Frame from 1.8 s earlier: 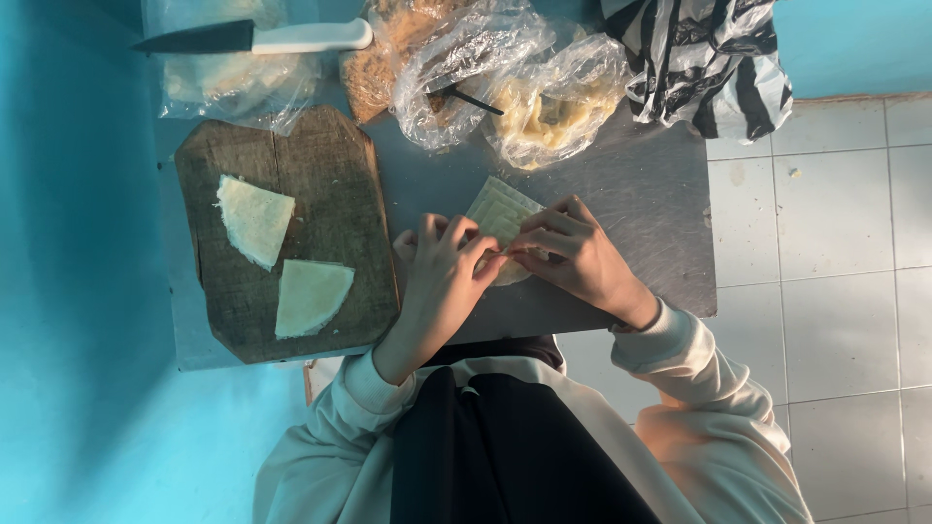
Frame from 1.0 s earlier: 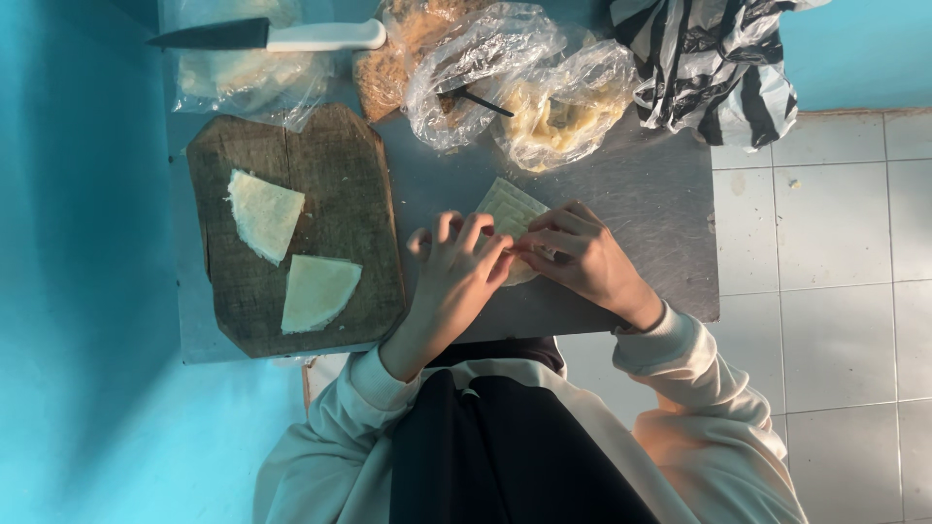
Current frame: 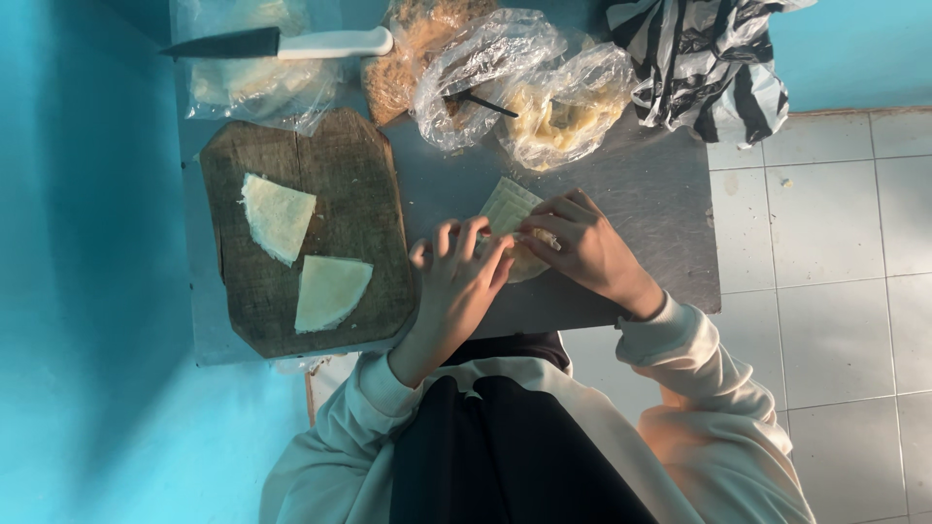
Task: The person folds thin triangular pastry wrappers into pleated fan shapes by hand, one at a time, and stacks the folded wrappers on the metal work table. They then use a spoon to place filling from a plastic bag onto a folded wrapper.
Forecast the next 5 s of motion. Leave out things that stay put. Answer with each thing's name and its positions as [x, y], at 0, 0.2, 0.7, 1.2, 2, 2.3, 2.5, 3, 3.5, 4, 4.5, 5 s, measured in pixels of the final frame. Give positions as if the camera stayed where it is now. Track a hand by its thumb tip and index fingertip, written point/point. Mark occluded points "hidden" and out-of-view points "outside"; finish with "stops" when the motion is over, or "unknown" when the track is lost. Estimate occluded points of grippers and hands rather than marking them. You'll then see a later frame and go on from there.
small folded pastry wrapper: [520, 237] [513, 227] [597, 328] hidden hidden hidden hidden hidden hidden hidden hidden hidden
small black spoon: [485, 102] [485, 102] [485, 102] [485, 102] [485, 102] [485, 102] [485, 102] [477, 75] [493, 80] [496, 71] [507, 66] [505, 81]
left hand: [504, 261]/[506, 241] [503, 259]/[504, 247] [499, 254]/[498, 247] [486, 252]/[489, 245] [492, 273]/[487, 260] [499, 279]/[474, 267] [503, 280]/[487, 271] [506, 281]/[501, 258] [507, 286]/[503, 258] [505, 282]/[506, 265] [507, 283]/[505, 274] [497, 291]/[502, 270]
right hand: [528, 246]/[525, 226] [534, 230]/[530, 214] [613, 323]/[599, 325] [581, 280]/[569, 269] [609, 388]/[591, 381] [564, 214]/[566, 194] [508, 131]/[510, 86] [478, 84]/[475, 65] [479, 79]/[481, 70] [481, 69]/[484, 55] [495, 59]/[490, 54] [531, 71]/[521, 68]

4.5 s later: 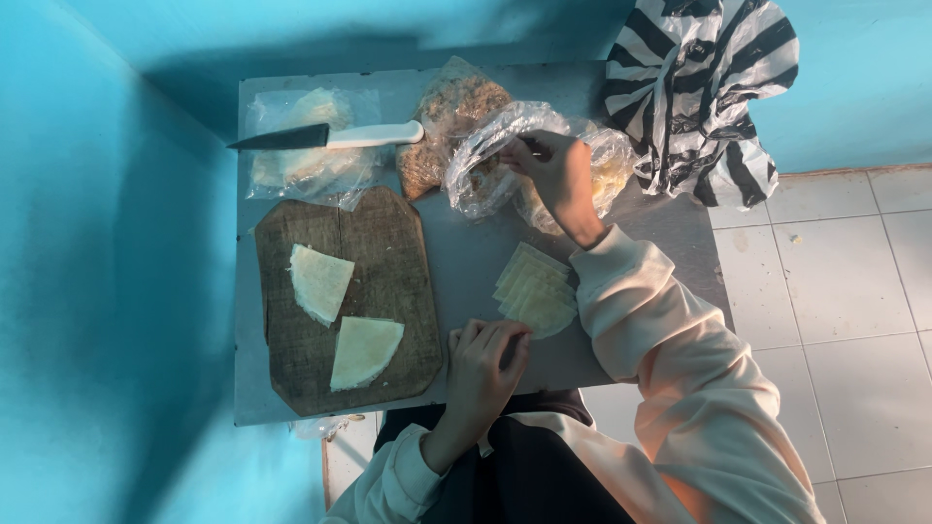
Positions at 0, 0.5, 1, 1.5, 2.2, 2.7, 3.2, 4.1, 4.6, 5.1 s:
small black spoon: [521, 148] [520, 160] [569, 280] [576, 307] [568, 320] [561, 334] [575, 336] [512, 160] [507, 160] [519, 149]
right hand: [510, 142]/[505, 138] [542, 151]/[533, 148] [605, 273]/[591, 269] [602, 311]/[592, 301] [596, 340]/[591, 325] [588, 363]/[580, 348] [600, 359]/[603, 350] [512, 163]/[512, 145] [502, 160]/[504, 157] [519, 144]/[514, 139]

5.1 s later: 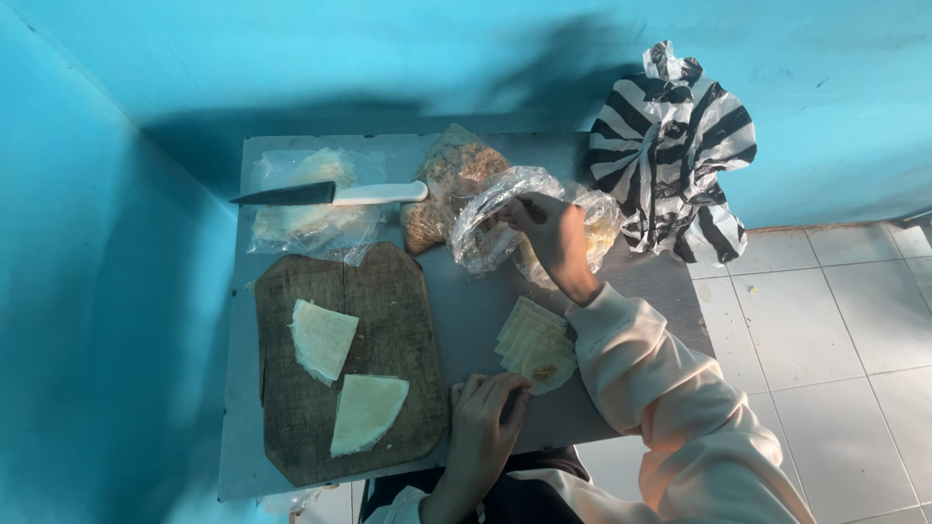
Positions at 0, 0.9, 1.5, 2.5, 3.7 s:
small black spoon: [517, 208] [577, 347] [558, 367] [565, 364] [568, 373]
right hand: [514, 203]/[508, 199] [614, 352]/[602, 343] [591, 379]/[583, 369] [597, 373]/[589, 362] [598, 397]/[593, 384]

